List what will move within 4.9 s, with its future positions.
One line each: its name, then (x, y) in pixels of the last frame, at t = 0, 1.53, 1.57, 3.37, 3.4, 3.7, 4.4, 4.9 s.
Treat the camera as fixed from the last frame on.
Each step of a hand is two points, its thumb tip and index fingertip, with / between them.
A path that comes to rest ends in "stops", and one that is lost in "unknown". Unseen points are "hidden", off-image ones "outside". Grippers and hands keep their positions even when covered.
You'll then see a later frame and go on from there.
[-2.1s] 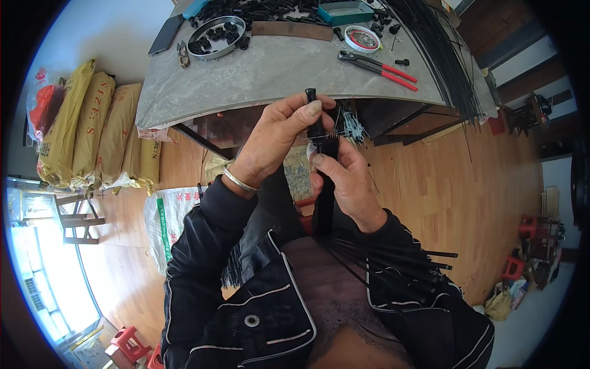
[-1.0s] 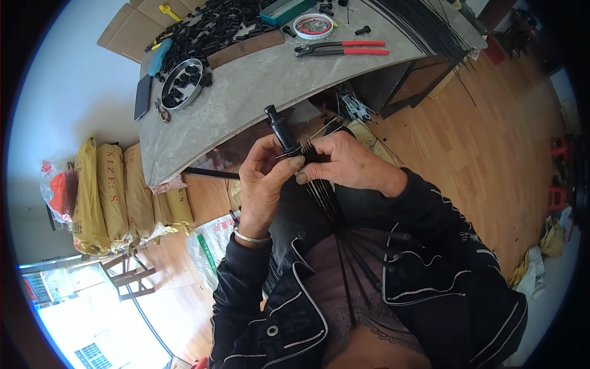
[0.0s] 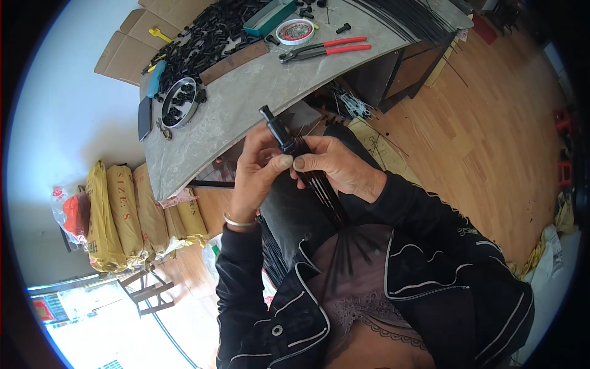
black umbrella rib bundle with runner: (319, 187) (288, 172) (288, 172) (292, 183) (291, 183) (289, 180) (282, 173) (289, 173)
left hand: (293, 164)/(286, 137) (270, 152)/(262, 139) (270, 152)/(261, 139) (257, 157)/(278, 141) (257, 157)/(280, 142) (254, 151)/(277, 140) (253, 148)/(275, 138) (270, 157)/(281, 139)
right hand: (295, 161)/(287, 156) (282, 165)/(288, 162) (281, 165)/(288, 163) (277, 172)/(266, 150) (277, 173)/(266, 150) (274, 168)/(268, 147) (294, 144)/(296, 149) (320, 66)/(326, 63)

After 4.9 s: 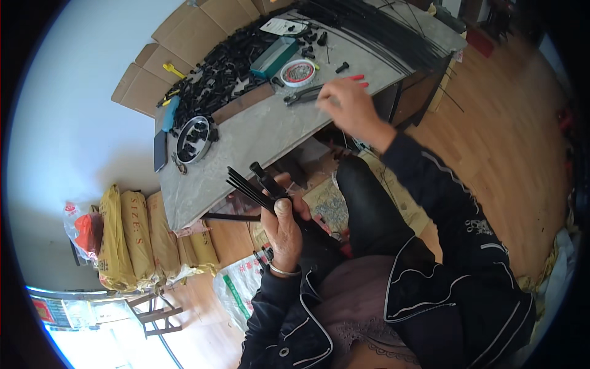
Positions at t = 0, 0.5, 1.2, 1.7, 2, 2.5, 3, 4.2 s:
black umbrella rib bundle with runner: (293, 210) (278, 210) (283, 211) (282, 212) (287, 213) (282, 218) (283, 221) (281, 215)
red-handled pincers: (315, 92) (319, 99) (319, 176) (331, 194) (333, 221) (327, 227) (326, 239) (319, 227)
left hand: (276, 197)/(286, 179) (259, 190)/(277, 187) (260, 188)/(279, 183) (257, 194)/(284, 188) (260, 193)/(287, 191) (257, 198)/(285, 198) (254, 202)/(287, 199) (250, 197)/(288, 194)
right hand: (321, 108)/(327, 105) (330, 111)/(337, 103) (349, 174)/(337, 165) (356, 208)/(349, 204) (357, 238)/(356, 240) (361, 240)/(356, 236) (356, 257)/(354, 254) (330, 232)/(348, 244)

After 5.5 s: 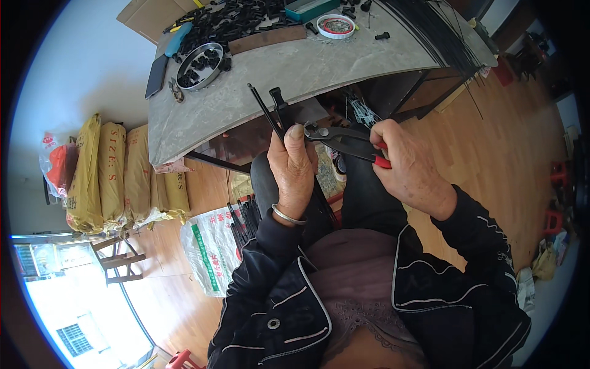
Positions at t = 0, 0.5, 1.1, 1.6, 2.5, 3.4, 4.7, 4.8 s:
red-handled pincers: (364, 148) (369, 147) (361, 152) (355, 156) (370, 154) (368, 171) (354, 174) (351, 171)
left hand: (291, 123)/(302, 133) (290, 116)/(301, 135) (284, 118)/(302, 133) (277, 118)/(299, 130) (289, 123)/(310, 136) (279, 126)/(309, 137) (279, 115)/(318, 137) (278, 114)/(317, 136)
right hand: (379, 159)/(380, 140) (380, 162)/(381, 144) (371, 159)/(375, 148) (367, 176)/(358, 159) (388, 175)/(373, 153) (392, 204)/(384, 194) (348, 182)/(362, 203) (346, 182)/(358, 202)

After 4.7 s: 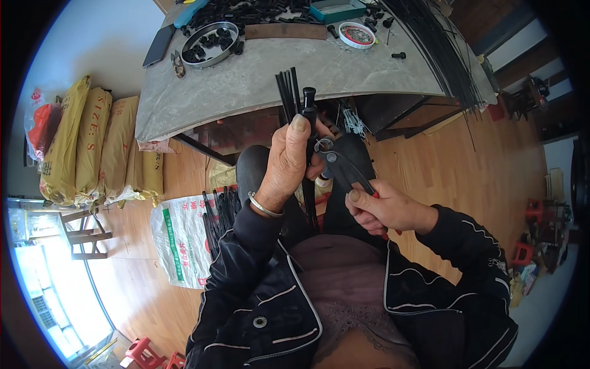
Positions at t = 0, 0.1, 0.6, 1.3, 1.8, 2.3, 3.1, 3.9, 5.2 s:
black umbrella rib bundle with runner: (306, 157) (305, 156) (303, 151) (295, 140) (306, 139) (304, 140) (299, 143) (293, 159) (290, 157)
red-handled pincers: (355, 184) (353, 182) (354, 174) (352, 181) (365, 34) (354, 34) (347, 94) (327, 101) (327, 123)
left hand: (297, 112)/(327, 142) (295, 110)/(325, 140) (292, 105)/(318, 132) (285, 101)/(312, 125) (294, 103)/(316, 124) unknown
right hand: (349, 192)/(358, 214) (347, 192)/(355, 213) (350, 185)/(346, 194) (351, 187)/(351, 198) (363, 38)/(369, 37) (354, 37)/(360, 35) (332, 84)/(335, 107) (306, 108)/(303, 115) (302, 131)/(299, 140)

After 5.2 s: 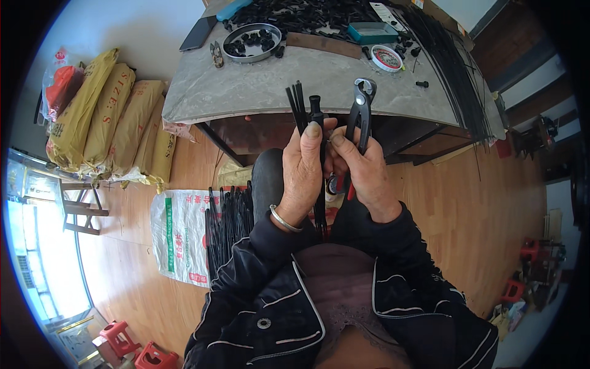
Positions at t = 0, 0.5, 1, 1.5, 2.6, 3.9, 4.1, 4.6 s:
black umbrella rib bundle with runner: (320, 159) (322, 161) (320, 157) (331, 154) (326, 154) (365, 178) (405, 177) (345, 167)
red-handled pincers: (358, 134) (358, 134) (372, 188) (382, 191) (388, 181) (366, 83) stops
left hand: (311, 123)/(332, 126) (314, 124)/(337, 129) (313, 117)/(340, 144) (326, 116)/(350, 151) (314, 112)/(341, 144) (242, 119)/(271, 125) (341, 161)/(358, 175) (359, 146)/(361, 138)
right hand: (335, 137)/(330, 145) (336, 135)/(333, 140) (362, 199)/(357, 195) (368, 198)/(365, 201) (371, 189)/(368, 192) (390, 190)/(375, 183) (419, 169)/(410, 173) (324, 179)/(337, 170)

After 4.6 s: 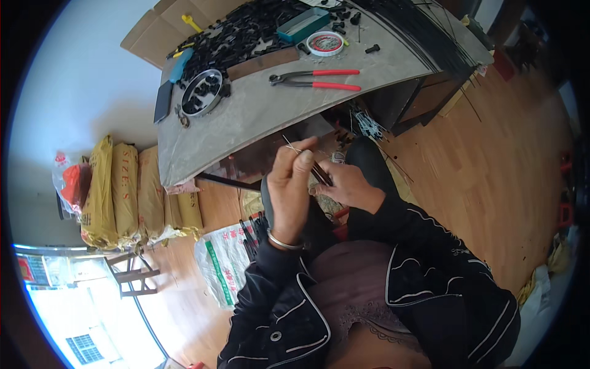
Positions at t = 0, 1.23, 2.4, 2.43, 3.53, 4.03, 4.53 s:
black umbrella rib bundle with runner: (319, 172) (296, 190) (296, 170) (297, 172) (297, 179) stops
small black plastic notched cap: hidden hidden (243, 106) (249, 114) (267, 141) (265, 142) (270, 136)
left hand: (310, 154)/(315, 142) (289, 133)/(299, 149) (231, 103)/(239, 94) (235, 113)/(244, 104) (254, 140)/(270, 130) (253, 140)/(268, 134) (267, 144)/(270, 132)
right hand: (311, 187)/(323, 173) (299, 168)/(297, 162) (291, 163)/(290, 159) (289, 164)/(289, 161) (286, 171)/(286, 167) (285, 171)/(286, 167) (287, 166)/(290, 164)

